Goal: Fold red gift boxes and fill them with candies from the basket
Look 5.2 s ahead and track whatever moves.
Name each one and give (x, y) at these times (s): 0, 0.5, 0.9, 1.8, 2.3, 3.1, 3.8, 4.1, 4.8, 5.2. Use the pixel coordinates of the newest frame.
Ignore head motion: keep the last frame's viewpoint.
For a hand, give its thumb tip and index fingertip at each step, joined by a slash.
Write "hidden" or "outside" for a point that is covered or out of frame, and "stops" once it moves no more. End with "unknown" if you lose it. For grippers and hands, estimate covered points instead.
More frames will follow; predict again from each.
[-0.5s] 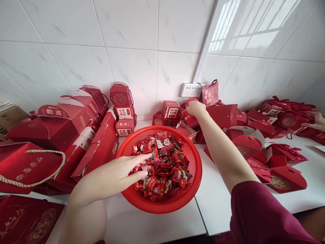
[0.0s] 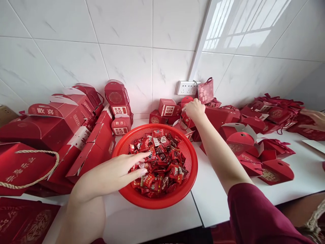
red gift box with white interior: (187, 119) (154, 140) (150, 138) (155, 139) (157, 140) (160, 140) (152, 149) (155, 146) (151, 147) (155, 144)
right hand: (190, 107)/(190, 105) (167, 144)/(157, 132) (169, 148)/(160, 132) (170, 135)/(168, 129) (171, 142)/(173, 148) (175, 142)/(181, 148) (158, 167)/(158, 157) (158, 166)/(153, 158) (156, 164)/(152, 158) (162, 159)/(157, 165)

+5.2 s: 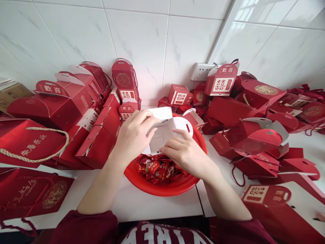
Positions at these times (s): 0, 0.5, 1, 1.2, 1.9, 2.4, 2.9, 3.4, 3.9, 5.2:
red gift box with white interior: (164, 132) (155, 132) (149, 121) (147, 126) (150, 164) (150, 164) (143, 118) (149, 125) (149, 126) (151, 164)
red gift box with cord handle: (272, 207) (272, 207) (272, 207) (272, 207) (219, 192) (180, 76) (163, 90) (151, 99) (143, 105) (143, 105)
red gift box with gold emblem: (256, 138) (256, 138) (256, 138) (256, 138) (256, 138) (256, 138) (256, 138) (256, 138) (256, 138) (157, 95)
left hand: (152, 126)/(157, 122) (143, 121)/(140, 126) (132, 118)/(131, 111) (134, 119)/(133, 113) (145, 143)/(150, 135) (147, 143)/(149, 137) (130, 115)/(127, 110) (135, 122)/(134, 113) (137, 123)/(134, 112) (147, 142)/(153, 132)
right hand: (169, 148)/(163, 154) (170, 146)/(160, 146) (186, 145)/(182, 143) (238, 166)/(252, 155) (229, 173)/(227, 163) (219, 73)/(223, 59) (177, 140)/(177, 145) (174, 178)/(152, 167) (164, 154)/(149, 155) (205, 93)/(201, 87)

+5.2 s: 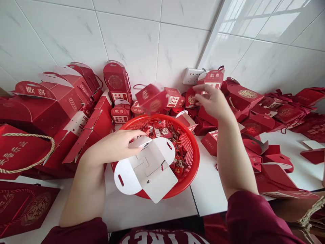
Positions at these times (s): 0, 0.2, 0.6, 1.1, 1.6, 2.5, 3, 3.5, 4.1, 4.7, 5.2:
red gift box with white interior: (146, 167) (147, 166) (146, 166) (145, 166) (142, 167) (141, 139) (144, 143) (143, 143) (144, 131) (135, 114) (135, 116)
red gift box with gold emblem: (151, 99) (135, 101) (135, 101) (135, 101) (131, 99) (140, 99) (140, 99) (140, 99) (140, 99) hidden hidden
small red gift box with white label: (186, 121) (186, 120) (197, 121) (155, 84) (158, 97) stops
small red gift box with white label: (211, 142) (211, 142) (211, 142) (211, 142) (211, 142) (214, 144) (208, 142) (193, 133) (181, 118) stops
left hand: (142, 146)/(147, 135) (142, 145)/(146, 135) (141, 145)/(146, 135) (138, 145)/(144, 134) (135, 145)/(143, 134) (132, 130)/(130, 122) (136, 132)/(134, 126) (135, 133)/(134, 127) (133, 124)/(130, 115) (121, 114)/(115, 108) (121, 115)/(117, 110)
right hand: (196, 97)/(192, 92) (196, 127)/(191, 124) (202, 111)/(200, 110) (168, 84)/(165, 72) (129, 110)/(120, 101) (210, 127)/(214, 124) (205, 144)/(205, 136) (202, 136)/(197, 135) (194, 129)/(190, 127) (160, 138)/(157, 140) (164, 162)/(150, 152)

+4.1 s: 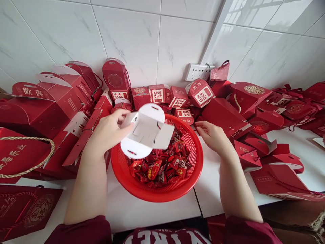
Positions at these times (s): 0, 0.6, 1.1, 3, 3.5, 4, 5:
red gift box with white interior: (145, 131) (136, 114) (136, 116) (137, 119) (137, 118) (139, 118) (140, 121)
left hand: (133, 125)/(131, 115) (121, 114)/(115, 108) (121, 115)/(116, 110) (122, 117)/(119, 111) (123, 116)/(119, 110) (124, 117)/(119, 110) (127, 118)/(122, 111)
right hand: (197, 128)/(193, 126) (162, 138)/(159, 139) (166, 163)/(152, 153) (166, 136)/(162, 139) (161, 135)/(158, 139) (185, 166)/(191, 174) (175, 158)/(179, 153)

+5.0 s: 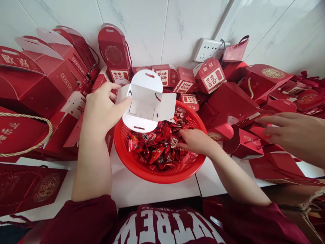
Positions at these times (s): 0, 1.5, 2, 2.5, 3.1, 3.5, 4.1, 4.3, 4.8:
red gift box with white interior: (144, 102) (149, 137) (138, 104) (141, 108) (144, 111) (145, 117) (144, 117) (149, 129) (152, 139)
dark red wrapped candy: (175, 142) hidden hidden hidden (147, 122) (145, 127) (145, 128) (146, 135) hidden
red wrapped candy: hidden hidden hidden hidden hidden hidden (169, 169) (180, 161) (153, 141)
left hand: (129, 98)/(123, 90) (148, 121)/(151, 113) (124, 103)/(123, 97) (128, 106)/(127, 99) (130, 107)/(129, 101) (133, 109)/(131, 102) (133, 110)/(132, 101) (141, 116)/(143, 101) (153, 120)/(156, 109)

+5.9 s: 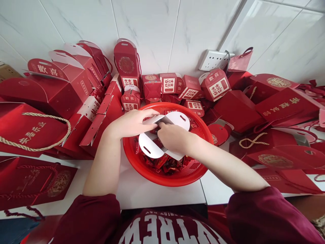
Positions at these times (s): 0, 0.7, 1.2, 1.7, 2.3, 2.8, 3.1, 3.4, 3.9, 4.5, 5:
red gift box with white interior: (162, 134) (164, 134) (164, 131) (148, 107) (153, 116) (153, 131) (156, 139) (163, 137) (163, 132) (163, 134) (166, 144)
red wrapped candy: hidden hidden hidden hidden hidden (152, 136) (158, 148) (166, 145) hidden hidden hidden
red wrapped candy with gold print: hidden hidden hidden hidden (139, 141) (160, 152) (154, 138) (162, 135) (164, 136) hidden hidden
left hand: (157, 124)/(163, 115) (160, 124)/(161, 115) (157, 122)/(158, 117) (137, 108)/(136, 105) (142, 112)/(142, 108) (150, 119)/(149, 110) (154, 123)/(155, 114) (161, 120)/(161, 107) (142, 137)/(144, 135) (153, 143)/(157, 140) (154, 142)/(155, 139)

